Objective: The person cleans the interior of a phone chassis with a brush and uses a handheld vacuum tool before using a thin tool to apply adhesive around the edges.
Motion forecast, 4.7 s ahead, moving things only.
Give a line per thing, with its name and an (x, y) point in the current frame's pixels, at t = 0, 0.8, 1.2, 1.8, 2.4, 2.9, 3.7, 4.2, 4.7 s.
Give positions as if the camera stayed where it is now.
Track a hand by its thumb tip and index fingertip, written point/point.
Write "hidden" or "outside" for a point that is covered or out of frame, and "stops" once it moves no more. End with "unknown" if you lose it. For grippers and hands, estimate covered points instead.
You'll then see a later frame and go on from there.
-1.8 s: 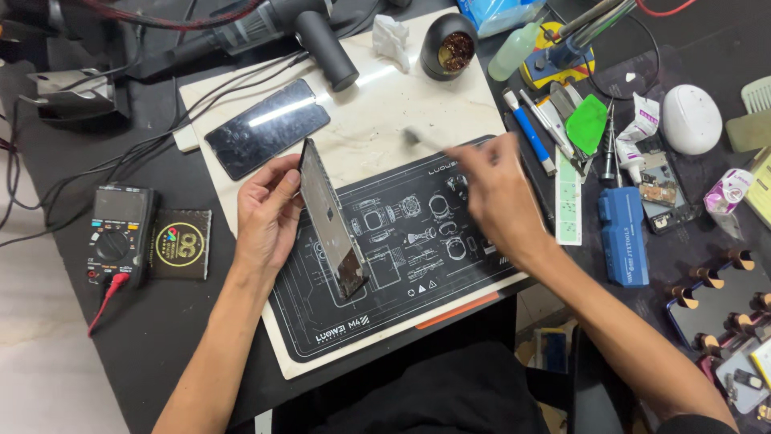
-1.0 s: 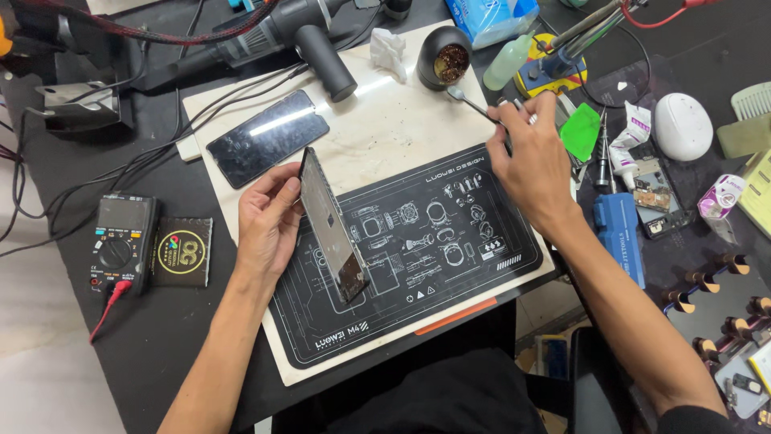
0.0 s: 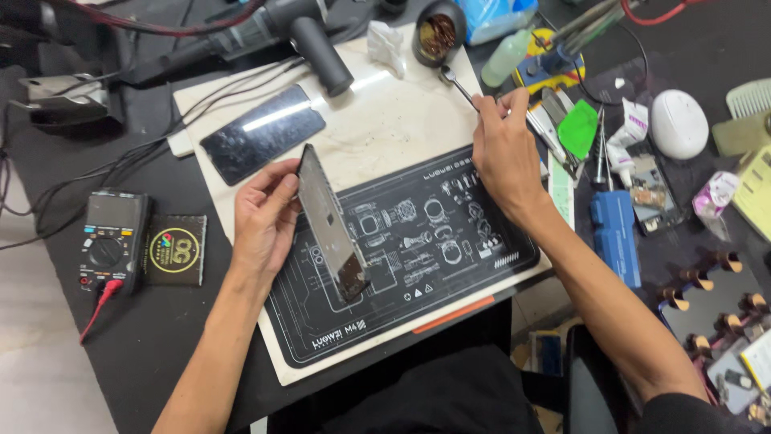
phone chassis: (331, 223) (338, 223) (336, 227) (339, 223) (339, 227) (307, 225) (314, 230) stops
black toothbrush: (475, 105) (410, 130) (417, 82) (426, 120) (451, 168) (381, 204) (424, 165) (429, 179) (376, 185)
right hand: (476, 122)/(470, 98) (423, 146)/(412, 123) (426, 96)/(419, 75) (432, 139)/(421, 116) (460, 191)/(454, 165) (403, 224)/(382, 194) (440, 185)/(425, 162) (443, 203)/(428, 174) (397, 202)/(379, 176)

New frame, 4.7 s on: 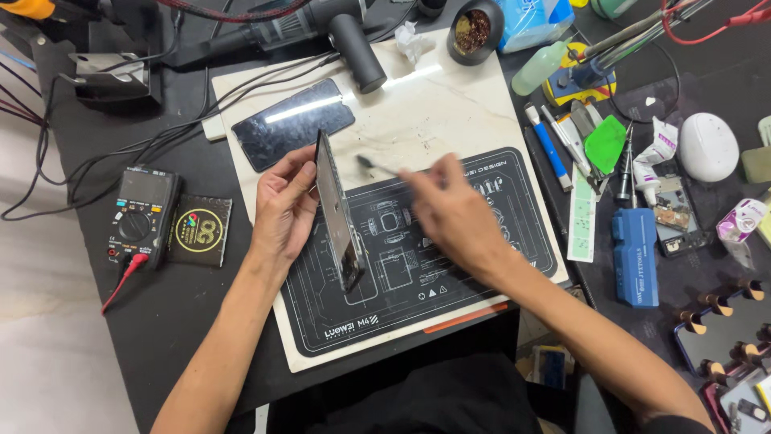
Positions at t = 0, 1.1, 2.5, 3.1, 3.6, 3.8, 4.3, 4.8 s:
phone chassis: (339, 212) (336, 214) (390, 215) (388, 216) (388, 218) (386, 218) (391, 217) (396, 229)
black toothbrush: (407, 177) (414, 100) (473, 106) (489, 116) (507, 129) stops
handheld vacuum: (306, 22) (306, 22) (306, 22) (306, 22) (305, 11) (303, 11) (509, 13) (618, 197)
left hand: (310, 167)/(317, 150) (309, 169)/(315, 152) (341, 175)/(354, 163) (342, 177)/(357, 166) (345, 179)/(360, 167) (345, 177)/(360, 166) (346, 177)/(359, 166) (356, 186)/(369, 177)
right hand: (422, 198)/(408, 170) (423, 113)/(408, 91) (482, 117)/(474, 97) (471, 117)/(474, 98) (341, 28)/(372, 26) (344, 15)/(359, 26) (524, 98)/(517, 66) (595, 240)/(598, 216)

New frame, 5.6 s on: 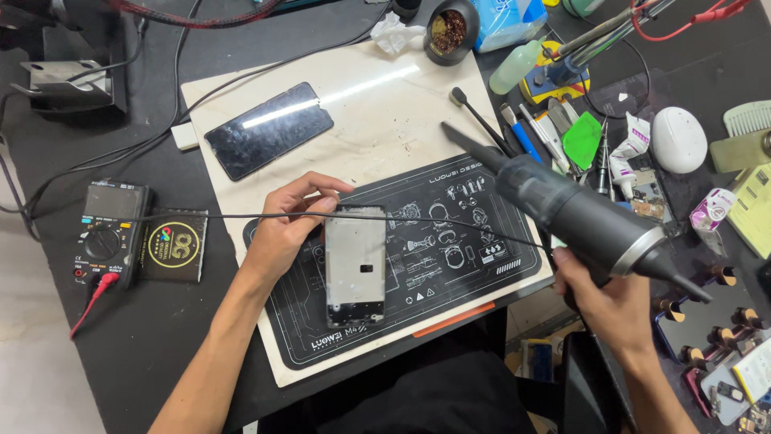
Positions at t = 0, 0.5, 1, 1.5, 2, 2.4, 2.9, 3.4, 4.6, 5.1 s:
handheld vacuum: (566, 211) (526, 245) (554, 212) (547, 210) (529, 202) (541, 189) (515, 173) (557, 235) (509, 127) (457, 128)
left hand: (336, 202)/(347, 197) (330, 201)/(340, 196) (328, 202)/(339, 196) (327, 200)/(338, 195) (323, 199)/(333, 193) (325, 199)/(333, 194) (323, 198)/(331, 195) (325, 199)/(335, 195) (325, 206)/(334, 199) (324, 205)/(334, 191)
right hand: (558, 252)/(566, 240) (522, 290)/(526, 271) (539, 251)/(544, 241) (535, 248)/(543, 234) (518, 244)/(529, 222) (526, 232)/(532, 217) (501, 213)/(510, 191) (551, 271)/(561, 252) (492, 170)/(501, 158) (456, 169)/(464, 153)

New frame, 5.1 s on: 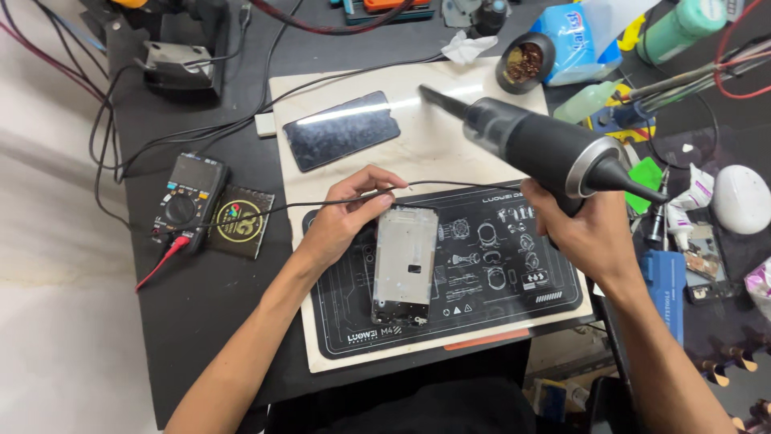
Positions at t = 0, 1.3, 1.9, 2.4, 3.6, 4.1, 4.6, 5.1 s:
phone chassis: (405, 264) (406, 270) (401, 268) (402, 268) (430, 218) (443, 213) (514, 201) (529, 210)
handheld vacuum: (542, 147) (513, 136) (474, 124) (496, 66) (398, 42) stops
left hand: (390, 202)/(400, 191) (394, 206)/(404, 191) (388, 203)/(396, 161) (392, 204)/(400, 160) (377, 186)/(388, 169) (387, 190)/(394, 168) (404, 196)/(410, 175) (406, 203)/(416, 196)
right hand: (524, 187)/(533, 174) (504, 183)/(514, 166) (483, 162)/(493, 131) (505, 100)/(501, 109) (437, 74)/(457, 41) (459, 238)/(474, 166) (501, 249)/(543, 190) (514, 265)/(568, 201)

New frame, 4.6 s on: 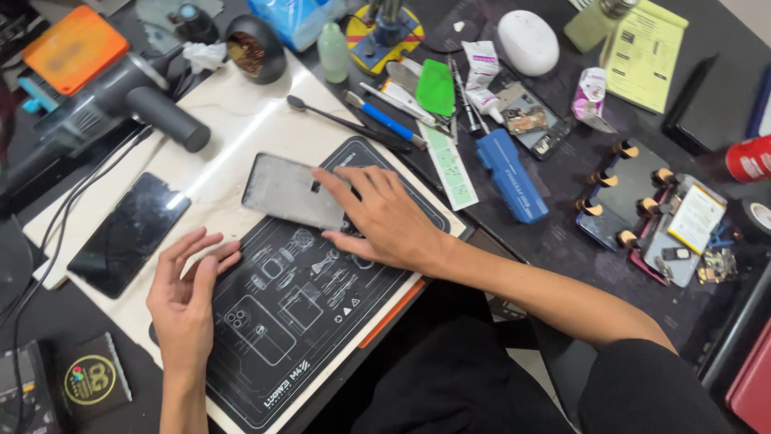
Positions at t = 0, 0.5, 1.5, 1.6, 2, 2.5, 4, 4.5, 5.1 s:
phone chassis: (304, 195) (323, 194) (304, 207) (300, 212) (269, 239) (258, 248) (266, 253) stops
thin silver pen-shaped tool: (398, 104) (398, 104) (398, 104) (398, 104) (398, 104) (398, 104) (384, 284) (367, 277) (365, 281)
left hand: (208, 258)/(204, 232) (213, 264)/(218, 250) (234, 264)/(231, 245) (241, 258)/(216, 223) (257, 218)/(231, 179) (243, 228)/(216, 194) (253, 240)/(221, 202) stops
right hand: (330, 241)/(318, 170) (347, 248)/(348, 164) (333, 264)/(339, 196) (334, 261)/(340, 193) (343, 245)/(333, 209) (408, 132)/(406, 122) (335, 271)/(340, 258) (316, 264)/(316, 250) (310, 265)/(311, 250)

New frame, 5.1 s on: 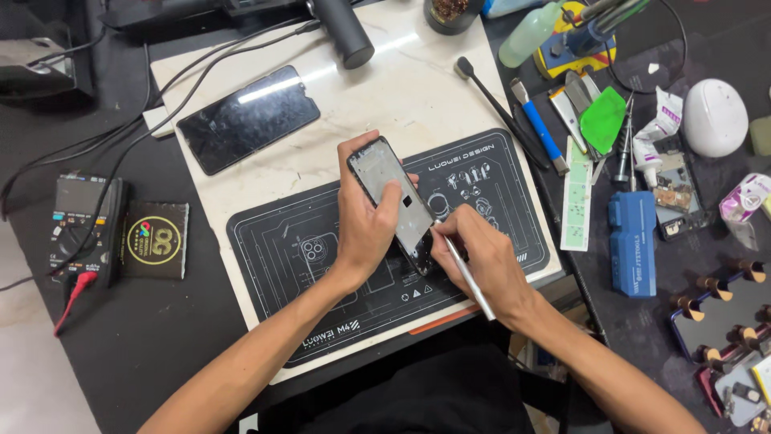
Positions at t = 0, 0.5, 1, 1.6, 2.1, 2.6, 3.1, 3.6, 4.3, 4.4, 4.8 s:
thin silver pen-shaped tool: (466, 274) (461, 261) (461, 254) (469, 261) (450, 236) (451, 238) (442, 219) (448, 221) (492, 288) (491, 288) (478, 271)
left hand: (390, 183)/(379, 135) (389, 191)/(370, 143) (389, 191)/(370, 143) (392, 193)/(374, 141) (390, 194)/(372, 145) (391, 197)/(371, 144) (389, 194)/(369, 145) (393, 195)/(375, 145) (387, 195)/(369, 145) stops
right hand: (431, 234)/(442, 221) (428, 227)/(438, 216) (427, 222)/(437, 213) (426, 221)/(436, 212) (420, 210)/(429, 199) (414, 201)/(425, 194) (408, 189)/(420, 181) (405, 184)/(416, 175) (456, 260)/(461, 249) (453, 257)/(459, 246) (443, 245)/(449, 235)

